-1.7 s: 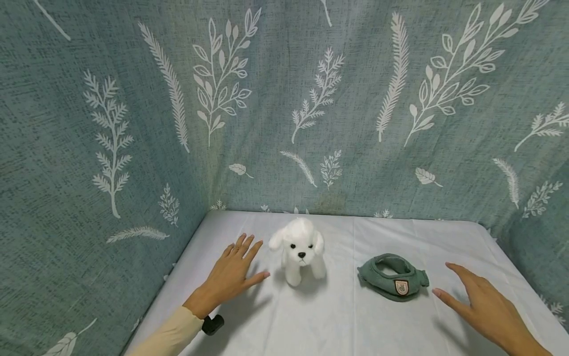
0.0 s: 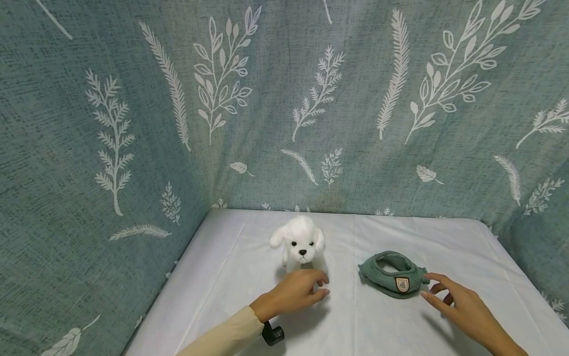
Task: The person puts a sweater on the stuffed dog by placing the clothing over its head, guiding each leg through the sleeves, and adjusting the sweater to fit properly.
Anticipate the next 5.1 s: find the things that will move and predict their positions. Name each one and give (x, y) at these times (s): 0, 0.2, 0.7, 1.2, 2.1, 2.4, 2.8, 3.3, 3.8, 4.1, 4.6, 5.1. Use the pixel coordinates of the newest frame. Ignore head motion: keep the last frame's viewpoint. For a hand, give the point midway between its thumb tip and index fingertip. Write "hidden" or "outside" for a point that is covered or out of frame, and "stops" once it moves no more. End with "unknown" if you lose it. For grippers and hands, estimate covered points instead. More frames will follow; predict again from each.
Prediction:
green dog sweater: (393, 277) (393, 277) (393, 277) (394, 277) (394, 276) (393, 276) (393, 278) (395, 275) (395, 273) (394, 269) (393, 263) (392, 258)
left hand: (321, 286) (331, 284) (351, 278) (368, 273) (376, 271) (375, 273) (375, 274) (375, 268) (376, 265) (375, 262) (375, 258) (373, 251)
right hand: (413, 283) (411, 283) (410, 277) (407, 270) (397, 267) (396, 270) (396, 275) (398, 271) (400, 268) (400, 265) (401, 259) (400, 253)

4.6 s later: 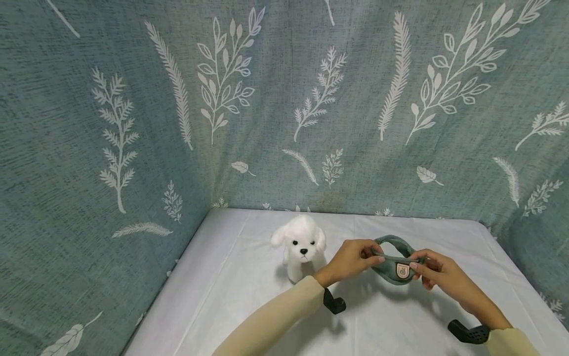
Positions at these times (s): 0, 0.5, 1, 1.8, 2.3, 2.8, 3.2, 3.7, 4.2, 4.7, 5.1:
green dog sweater: (394, 263) (393, 258) (389, 252) (377, 245) (362, 239) (344, 232) (333, 229) (322, 227) (312, 227) (304, 230) (301, 234)
left hand: (375, 257) (374, 251) (370, 245) (357, 238) (342, 231) (325, 224) (315, 221) (303, 220) (293, 221) (285, 223) (282, 227)
right hand: (401, 259) (401, 253) (397, 249) (384, 242) (369, 237) (351, 231) (342, 227) (329, 224) (319, 226) (310, 229) (306, 231)

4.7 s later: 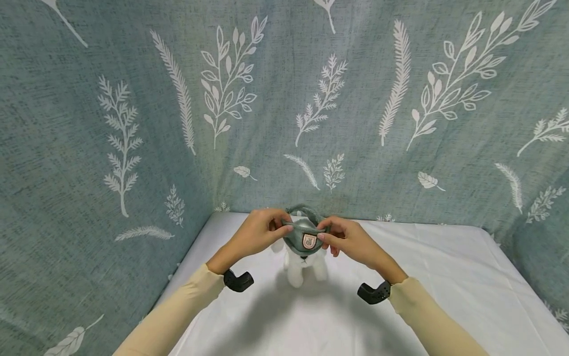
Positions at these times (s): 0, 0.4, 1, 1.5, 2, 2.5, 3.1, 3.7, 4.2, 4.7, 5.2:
green dog sweater: (304, 234) (301, 238) (302, 239) (302, 242) (303, 247) (304, 249) (302, 253) (306, 251) (306, 256) stops
white stuffed dog: (304, 260) (304, 260) (304, 260) (304, 260) (302, 256) (302, 252) (299, 252) (302, 250) stops
left hand: (285, 227) (282, 231) (286, 230) (287, 231) (290, 235) (290, 235) (282, 238) (289, 233) (287, 238) stops
right hand: (310, 233) (307, 236) (306, 228) (298, 227) (300, 228) (306, 231) (305, 233) (309, 233) (309, 238) stops

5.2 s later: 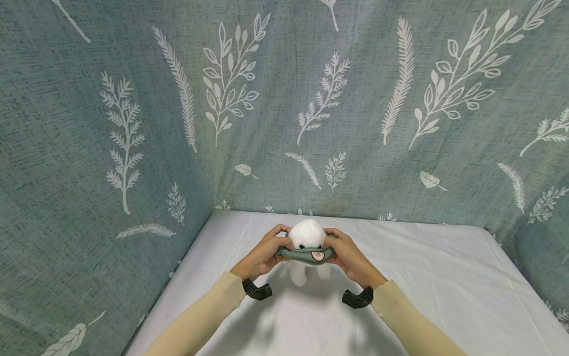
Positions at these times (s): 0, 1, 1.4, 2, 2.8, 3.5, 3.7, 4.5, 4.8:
green dog sweater: (308, 254) (307, 255) (307, 255) (307, 259) (307, 265) (308, 269) stops
left hand: (286, 239) (287, 239) (288, 240) (291, 241) (290, 244) (289, 247) (288, 247) (291, 249) (292, 250)
right hand: (314, 237) (314, 239) (314, 240) (313, 242) (311, 244) (312, 245) (312, 247) (310, 253) (310, 254)

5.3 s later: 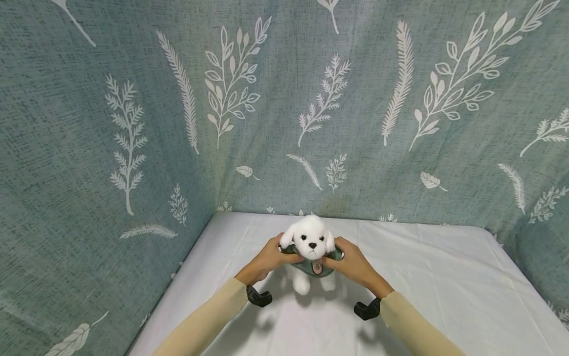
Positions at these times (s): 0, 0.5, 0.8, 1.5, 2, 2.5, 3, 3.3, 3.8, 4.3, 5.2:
green dog sweater: (312, 265) (317, 254) (319, 251) (320, 253) (319, 253) (319, 254) (319, 251) (331, 253) (330, 252) (332, 248) (334, 257)
white stuffed dog: (311, 253) (316, 254) (317, 259) (319, 269) (319, 272) (319, 274) (318, 274) (320, 277) stops
left hand: (295, 247) (302, 243) (304, 244) (307, 248) (306, 250) (304, 254) (299, 245) (319, 259) (327, 270) (322, 266) (325, 254)
right hand: (313, 250) (316, 246) (320, 249) (321, 253) (321, 255) (322, 257) (330, 250) (334, 257) (330, 262) (337, 252) (342, 256)

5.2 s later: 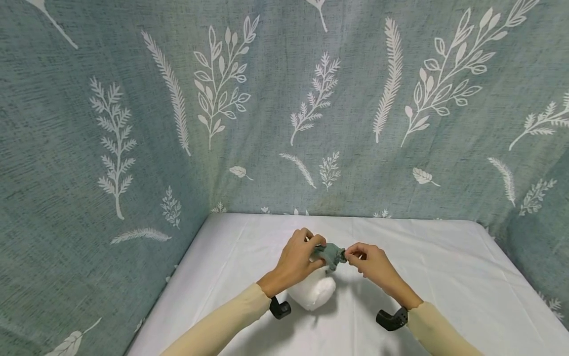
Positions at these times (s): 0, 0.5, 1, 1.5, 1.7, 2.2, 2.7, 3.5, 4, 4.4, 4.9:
green dog sweater: (328, 255) (329, 255) (330, 257) (329, 260) (330, 262) (323, 263) (324, 265) (325, 265) (327, 266) (330, 267) (327, 257)
left hand: (319, 252) (321, 258) (320, 253) (319, 256) (320, 257) (306, 261) (321, 261) (313, 260) (314, 260) (323, 256) (315, 260)
right hand: (336, 254) (332, 250) (328, 249) (327, 256) (329, 262) (334, 262) (333, 268) (337, 269) (335, 270) (338, 273) (346, 281)

